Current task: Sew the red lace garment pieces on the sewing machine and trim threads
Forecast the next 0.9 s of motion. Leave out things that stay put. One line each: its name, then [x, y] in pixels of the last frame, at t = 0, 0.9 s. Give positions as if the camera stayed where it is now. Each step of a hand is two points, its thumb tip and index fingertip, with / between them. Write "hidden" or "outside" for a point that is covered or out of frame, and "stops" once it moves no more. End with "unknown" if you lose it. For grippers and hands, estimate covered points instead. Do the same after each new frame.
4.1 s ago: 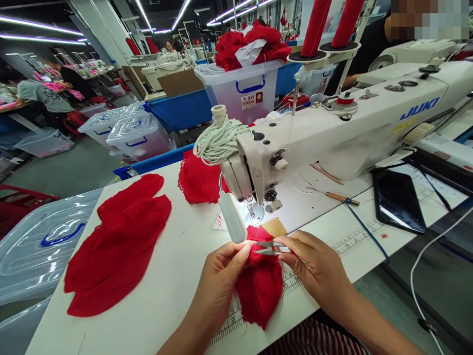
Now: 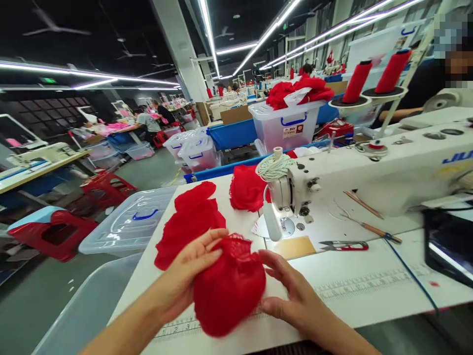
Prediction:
large red lace garment piece: [228, 284] [290, 287]
left hand: [224, 249]/[224, 233] [283, 243]/[281, 239]
right hand: [260, 302]/[257, 256] [300, 238]/[294, 243]

